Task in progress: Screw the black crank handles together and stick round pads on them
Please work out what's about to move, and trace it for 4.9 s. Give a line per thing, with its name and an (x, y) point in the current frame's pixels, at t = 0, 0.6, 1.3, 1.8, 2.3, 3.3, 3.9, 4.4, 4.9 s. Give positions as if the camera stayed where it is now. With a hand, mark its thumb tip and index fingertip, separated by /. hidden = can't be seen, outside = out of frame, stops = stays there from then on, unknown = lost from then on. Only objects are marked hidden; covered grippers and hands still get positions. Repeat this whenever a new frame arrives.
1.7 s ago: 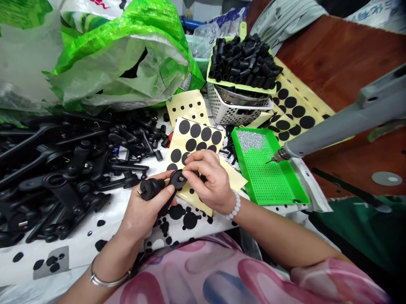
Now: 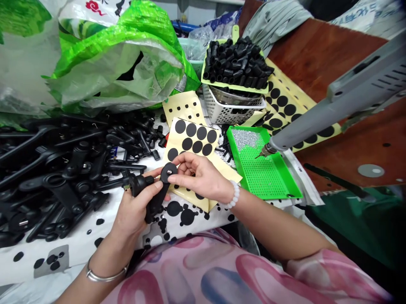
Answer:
pair of black crank handles: (151, 186) (121, 201) (22, 244) (55, 236) (98, 235) (121, 225) outside hidden hidden
round black pad: (169, 173) (141, 185) (49, 215) (81, 211) (121, 218) (140, 209) outside hidden hidden
left hand: (164, 180)/(161, 169) (139, 193)/(133, 176) (47, 230)/(50, 212) (71, 224)/(76, 205) (110, 224)/(114, 206) (132, 215)/(138, 204) outside/(83, 298) unknown
right hand: (169, 178)/(172, 168) (181, 178)/(177, 182) (137, 230)/(134, 209) (132, 219)/(138, 211) (153, 179)/(150, 168) (140, 190)/(137, 180) (173, 181)/(168, 168) (208, 182)/(204, 176) (201, 191)/(200, 187)

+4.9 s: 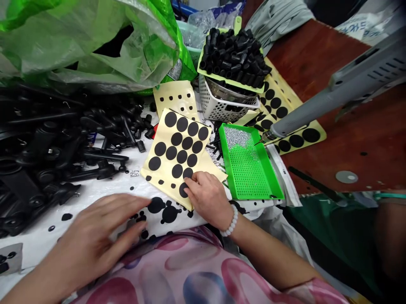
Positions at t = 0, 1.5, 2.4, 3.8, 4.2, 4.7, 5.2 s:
black crank handle: hidden hidden (127, 149) (158, 190) stops
round black pad: (184, 190) (200, 185) (186, 138) (167, 185) stops
right hand: (187, 188)/(186, 183) (214, 186)/(211, 189) (174, 174)/(187, 144) (175, 177)/(180, 181) (173, 178)/(178, 182) stops

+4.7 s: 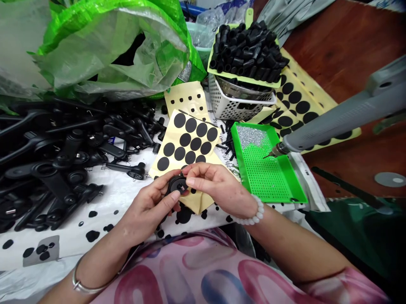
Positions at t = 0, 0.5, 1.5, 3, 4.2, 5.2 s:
black crank handle: (172, 189) (172, 191) (168, 198) (140, 201) (151, 200) (117, 197)
black crank handle: (128, 170) (128, 170) (128, 170) (128, 170) (128, 170) (115, 177)
round black pad: (179, 184) (179, 185) (176, 182) (149, 187) (164, 186) (121, 189)
yellow sheet of round black pads: (187, 155) (187, 155) (187, 155) (187, 155) (184, 156) (174, 168)
left hand: (182, 189)/(180, 171) (183, 188)/(180, 172) (171, 174)/(178, 173) (151, 176)/(155, 169) (159, 179)/(156, 168) unknown
right hand: (185, 181)/(191, 185) (186, 179)/(189, 183) (183, 175)/(184, 179) (173, 163)/(170, 162) (168, 169)/(170, 174) (139, 186)/(118, 151)

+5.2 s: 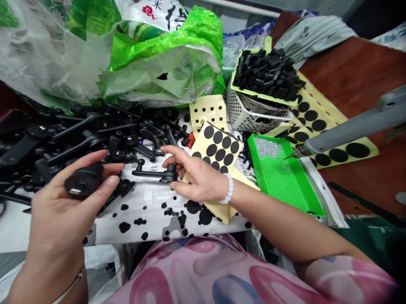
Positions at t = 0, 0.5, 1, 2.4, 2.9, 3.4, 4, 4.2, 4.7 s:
black crank handle: (154, 192) (138, 187) (151, 185) (157, 190) (158, 187) (158, 188) (156, 187) stops
black crank handle: (155, 174) (157, 185) (170, 186) (176, 187) stops
round black pad: (158, 186) (134, 185) (148, 182) (156, 190) (157, 187) (156, 188) (155, 186) (154, 187) (151, 187)
round black pad: hidden hidden (191, 162) (183, 178) (181, 177) (180, 177) (178, 176) (179, 178) (182, 178)
right hand: (174, 184)/(159, 152) (170, 170)/(162, 137) (196, 155)/(198, 159) (186, 171)/(186, 176) (185, 172)/(188, 177) (187, 168)/(189, 174) (185, 169)/(188, 155) (184, 160)/(186, 163) (181, 164)/(183, 174)

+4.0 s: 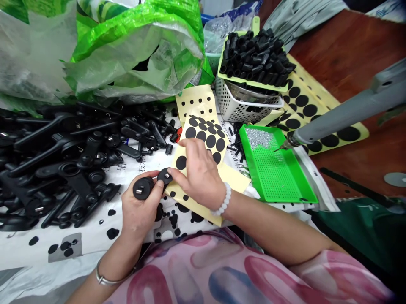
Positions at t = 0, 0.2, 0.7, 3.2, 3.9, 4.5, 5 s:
round black pad: hidden hidden hidden (200, 185) (199, 189) (223, 171) (214, 167)
left hand: (163, 179)/(157, 174) (163, 179)/(159, 174) (162, 181)/(160, 173) (174, 217)/(182, 200) (193, 199)/(193, 180) (134, 192)/(132, 174) (118, 190)/(102, 171)
right hand: (172, 167)/(175, 152) (170, 158)/(173, 161) (167, 163)/(170, 173) (202, 182)/(201, 180) (203, 185)/(203, 189) (236, 176)/(235, 176) (224, 171)/(222, 174)

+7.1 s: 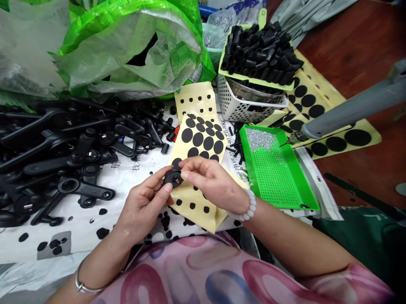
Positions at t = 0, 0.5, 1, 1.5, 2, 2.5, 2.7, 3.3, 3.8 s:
black crank handle: (167, 184) (166, 186) (161, 192) (161, 190) (158, 193) (158, 192) (159, 193) (162, 195) (166, 191)
round black pad: (174, 177) (174, 179) (170, 179) (170, 181) (171, 184) (174, 189) (173, 186) stops
left hand: (175, 184)/(173, 168) (174, 186)/(171, 168) (160, 176)/(168, 171) (157, 175)/(165, 170) (151, 173)/(166, 171) (154, 173)/(166, 172) (156, 175)/(168, 173) (161, 179)/(172, 175) (169, 186)/(171, 175)
right hand: (182, 172)/(184, 178) (183, 172)/(183, 178) (178, 170)/(179, 176) (178, 177)/(180, 185) (182, 177)/(184, 183) (182, 179)/(181, 183) stops

